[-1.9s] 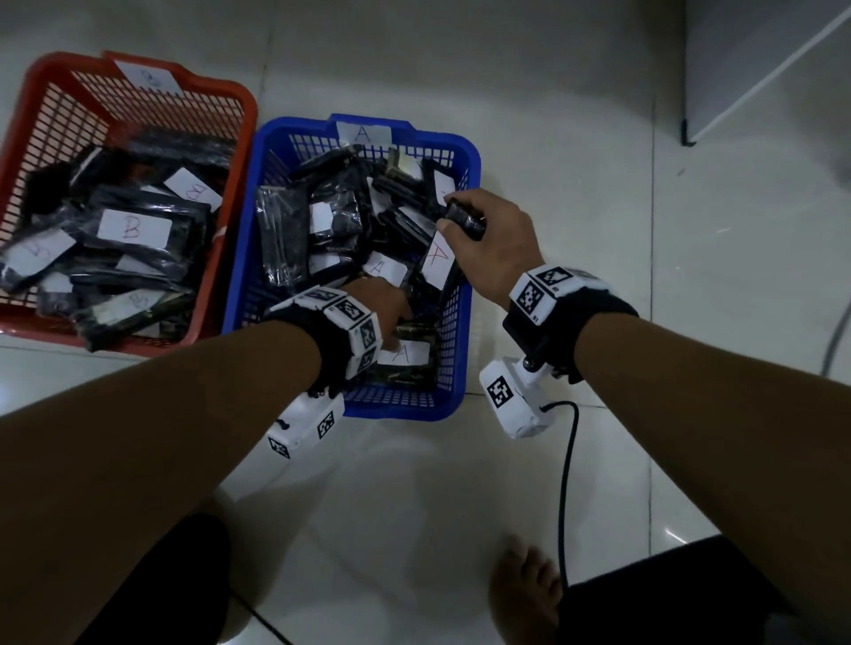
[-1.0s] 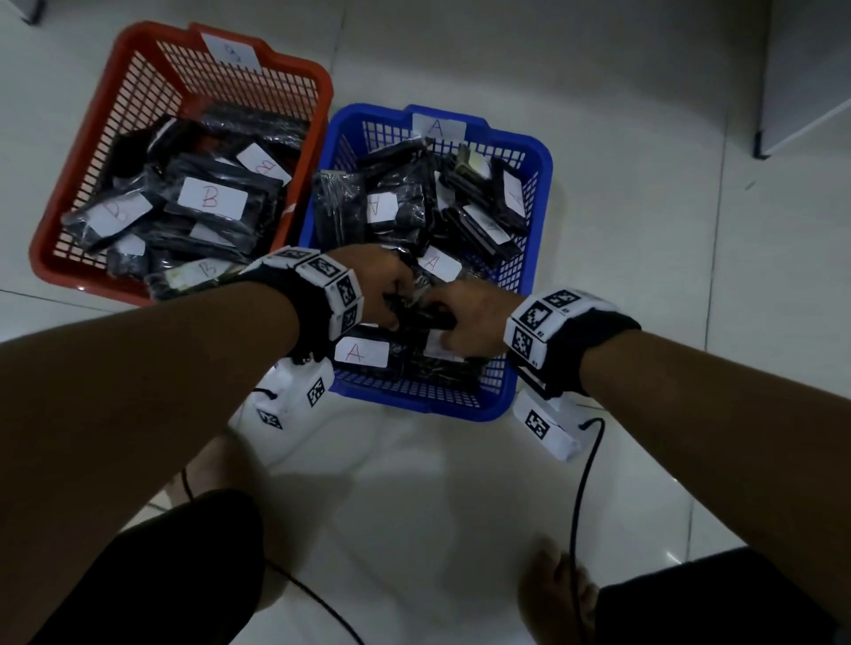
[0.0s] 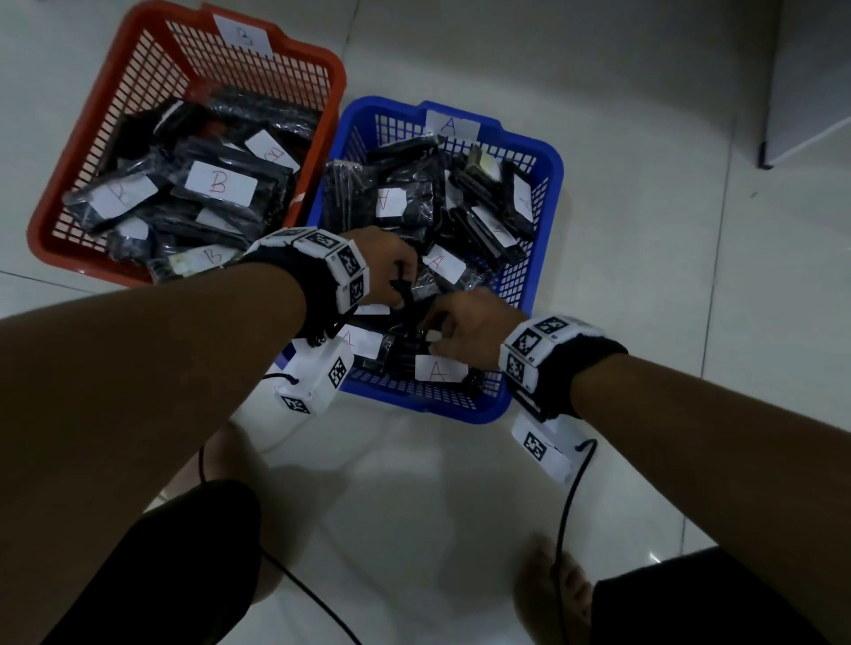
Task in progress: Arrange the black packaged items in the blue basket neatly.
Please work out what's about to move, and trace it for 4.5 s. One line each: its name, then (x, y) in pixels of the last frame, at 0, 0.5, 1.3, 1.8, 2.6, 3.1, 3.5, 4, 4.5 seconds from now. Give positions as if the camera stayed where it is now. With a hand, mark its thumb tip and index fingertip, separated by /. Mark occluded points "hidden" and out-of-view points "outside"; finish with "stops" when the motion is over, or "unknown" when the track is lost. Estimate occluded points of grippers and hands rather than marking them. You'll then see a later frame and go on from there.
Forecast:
blue plastic basket: (431, 261) (431, 261) (431, 261) (431, 261) (429, 257) (433, 253) (444, 245) stops
black packet with red A label: (444, 263) (441, 269) (467, 315) stops
black packet with red A label: hidden hidden hidden hidden hidden (394, 254) (411, 246) (456, 251) (451, 287)
left hand: (404, 302)/(406, 283) (423, 227)/(413, 225) (372, 283)/(356, 256) (408, 298)/(379, 287) (321, 259)/(309, 225) (313, 254)/(308, 213) (377, 227)/(370, 208) (382, 242)/(366, 201) (411, 268)/(412, 262)
right hand: (431, 341)/(428, 324) (444, 272)/(453, 255) (418, 288)/(404, 279) (429, 281)/(438, 266) (383, 282)/(400, 286) (388, 281)/(401, 263) (419, 247)/(412, 251) (462, 250)/(455, 237) (452, 297)/(445, 270)

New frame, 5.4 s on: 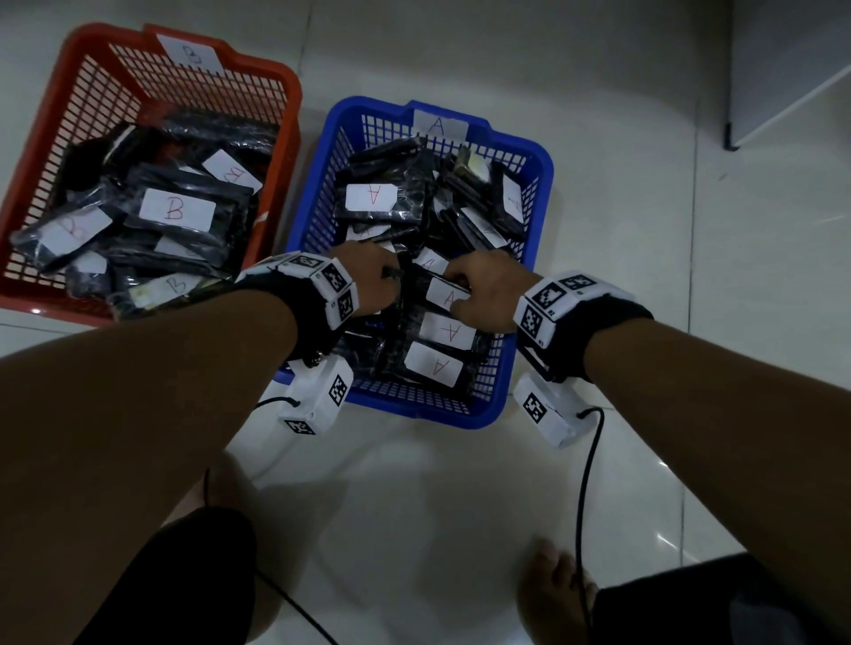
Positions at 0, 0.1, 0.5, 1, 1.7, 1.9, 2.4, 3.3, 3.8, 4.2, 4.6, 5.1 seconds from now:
black packet with red A label: hidden hidden hidden hidden (453, 266) (470, 247) (531, 241) (523, 236) (520, 238) (474, 252) (435, 275) (443, 267)
left hand: (395, 279)/(398, 284) (394, 292)/(401, 286) (375, 300)/(404, 283) (377, 263)/(363, 229) (409, 269)/(414, 259) (422, 269)/(435, 271) (437, 269)/(445, 257) (472, 277)/(463, 272) (466, 279)/(465, 273) (419, 254)/(413, 258) (381, 280)/(386, 216) (397, 249)/(393, 196)
right hand: (449, 302)/(447, 296) (449, 295)/(444, 286) (455, 293)/(444, 276) (449, 270)/(460, 268) (448, 273)/(464, 259) (464, 253)/(485, 251) (532, 238)/(538, 241) (530, 243)/(531, 237) (528, 241)/(527, 234) (479, 255)/(476, 243) (426, 298)/(435, 314) (455, 263)/(455, 223)

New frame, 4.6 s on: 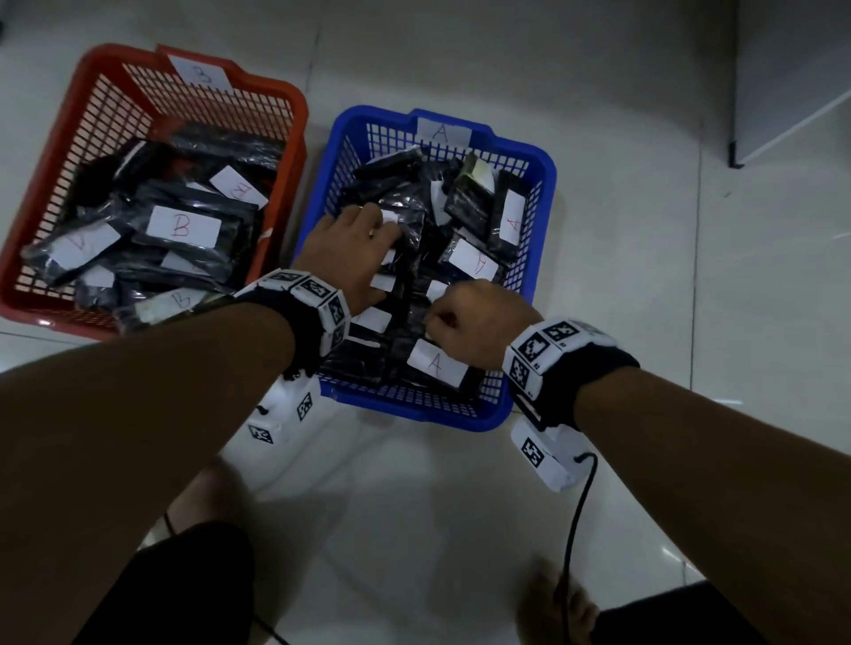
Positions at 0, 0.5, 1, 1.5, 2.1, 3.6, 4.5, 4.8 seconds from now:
black packet with red A label: (451, 335) (451, 335) (451, 335) (451, 335) (431, 324) (437, 348) (442, 353) (447, 350)
black packet with red A label: (511, 217) (511, 217) (511, 217) (511, 217) (511, 217) (511, 217) (511, 217) (509, 199)
left hand: (383, 296)/(389, 233) (399, 266)/(396, 213) (361, 323)/(366, 283) (374, 316)/(392, 276) (357, 381)/(345, 347) (393, 298)/(391, 266) (396, 308)/(389, 308) (401, 242)/(405, 195)
right hand: (427, 315)/(436, 330) (456, 279)/(457, 239) (446, 277)/(455, 263) (437, 290)/(434, 287) (411, 325)/(428, 312) (422, 336)/(417, 335) (419, 317)/(425, 318) (468, 236)/(483, 199)

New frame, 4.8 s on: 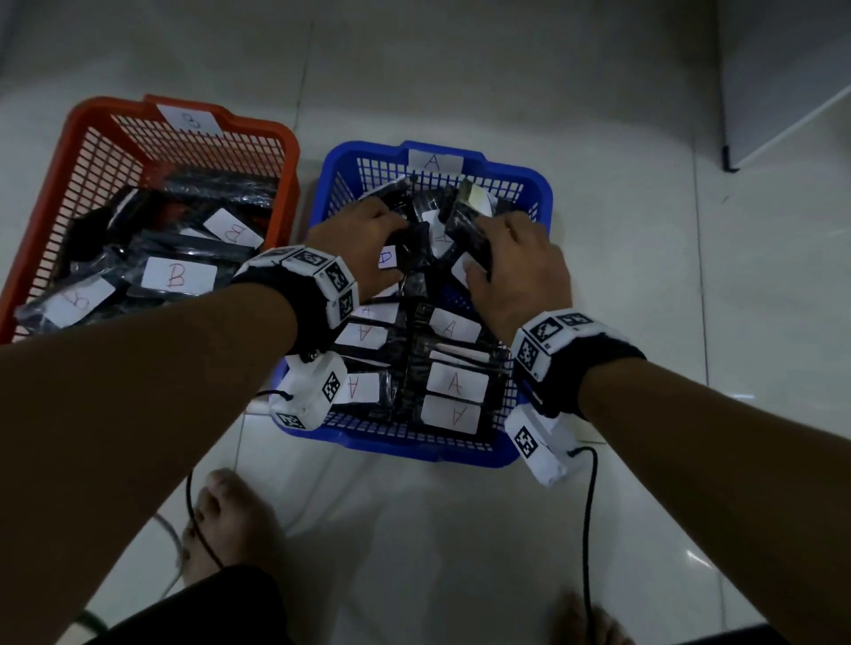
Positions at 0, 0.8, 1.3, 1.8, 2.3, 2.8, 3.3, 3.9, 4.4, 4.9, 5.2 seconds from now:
black packet with blue A label: (392, 255) (361, 280) (350, 379) (359, 377) (359, 377) hidden hidden hidden hidden hidden hidden
black packet with red A label: (508, 223) (450, 304) (458, 380) (458, 380) (463, 380) (462, 387) stops
black packet with red A label: hidden (390, 268) (390, 268) (390, 268) (390, 268) (390, 268) (409, 248) (412, 259) (399, 274) (382, 290) (391, 299)
left hand: (401, 273)/(402, 225) (397, 269)/(390, 255) (410, 356)/(359, 357) (410, 324)/(400, 301) (404, 346)/(392, 338) (397, 319)/(380, 340) (410, 303)/(415, 276) (405, 298)/(419, 267) (402, 290)/(392, 272) (398, 327)/(379, 278) (387, 325)/(384, 289)
right hand: (470, 263)/(482, 225) (432, 306)/(431, 285) (450, 319)/(460, 305) (448, 279)/(456, 259) (431, 351)/(440, 351) (473, 302)/(462, 302) (486, 300)/(472, 280) (447, 316)/(453, 302) (460, 303)/(439, 283) (446, 311)/(438, 287) (450, 325)/(448, 308)

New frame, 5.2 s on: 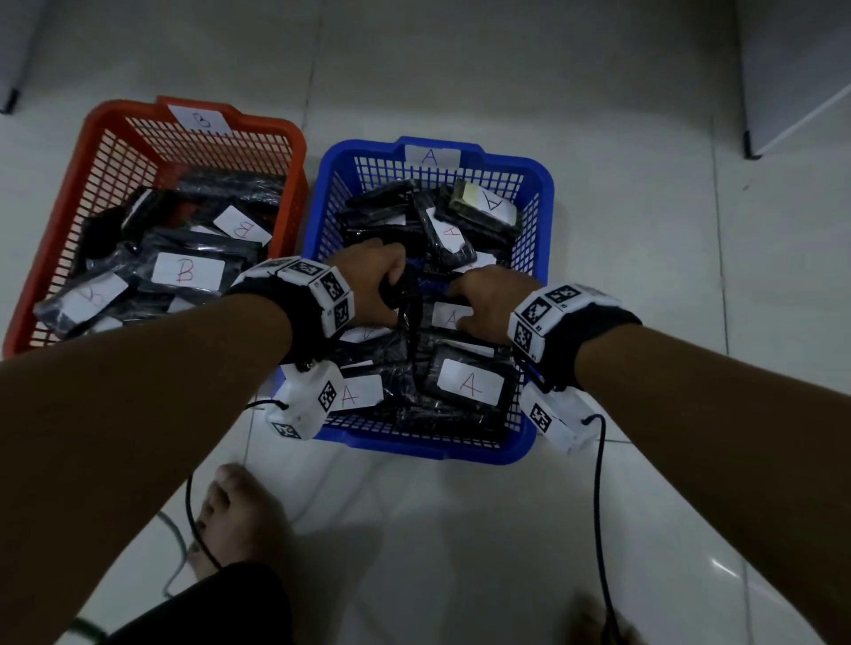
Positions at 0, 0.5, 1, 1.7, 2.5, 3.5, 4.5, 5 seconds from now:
black packet with red A label: (445, 231) (445, 231) (445, 231) (445, 231) (440, 237) (513, 214) (551, 189) (461, 289)
black packet with red A label: (395, 290) (384, 301) stops
left hand: (394, 320)/(390, 283) (405, 285)/(403, 273) (404, 299)/(401, 298) (401, 300)/(413, 275) (395, 214)/(392, 186) (451, 293)/(454, 259) (466, 294)/(437, 255) (389, 336)/(356, 319)
right hand: (458, 320)/(456, 303) (459, 249)/(467, 240) (445, 292)/(453, 263) (449, 313)/(452, 293) (440, 257)/(464, 234) (529, 206)/(528, 192) (580, 188)/(571, 178) (474, 267)/(468, 270)

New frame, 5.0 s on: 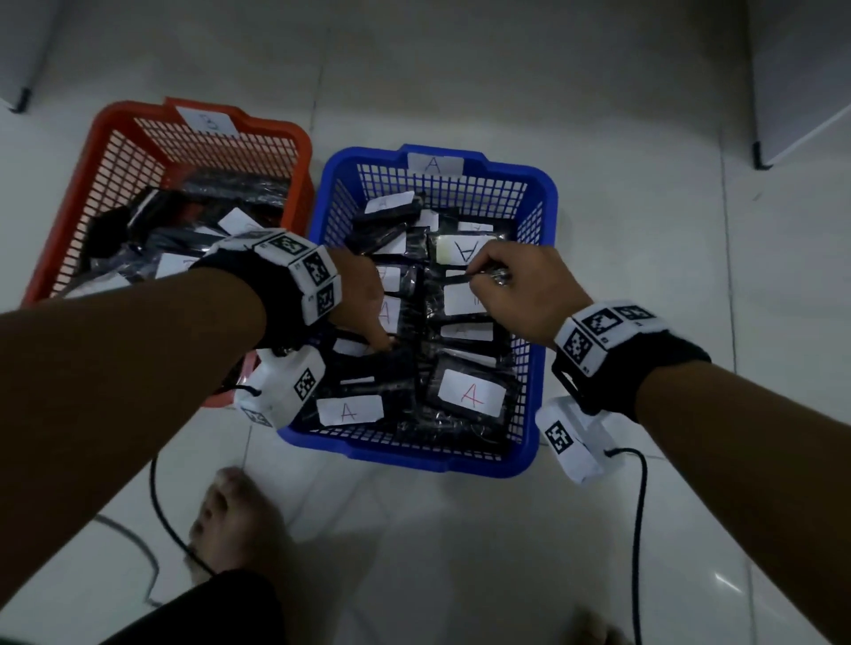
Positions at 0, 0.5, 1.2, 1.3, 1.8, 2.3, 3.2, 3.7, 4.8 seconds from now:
black packet with yellowish label: (463, 249) hidden hidden hidden (455, 244) (464, 248) (468, 278) stops
black packet with red A label: (464, 295) (476, 262) (418, 254) (408, 256) (386, 262) stops
black packet with red A label: (390, 205) (390, 205) (397, 197) (395, 194) (385, 196) (397, 206) (409, 208) (402, 219) (356, 161)
left hand: (390, 341)/(357, 323) (392, 278)/(392, 264) (371, 208)/(379, 185) (373, 199)/(376, 190) (370, 192)/(378, 172) (395, 236)/(399, 240) (404, 220)/(398, 197) (405, 242)/(406, 204) (372, 177)/(357, 147)
right hand: (477, 273)/(471, 276) (500, 244)/(487, 243) (436, 246)/(433, 229) (425, 247)/(424, 228) (460, 237)/(454, 217) (473, 243)/(466, 228) (459, 217)/(456, 218) (441, 224)/(446, 208) (397, 231)/(403, 223)

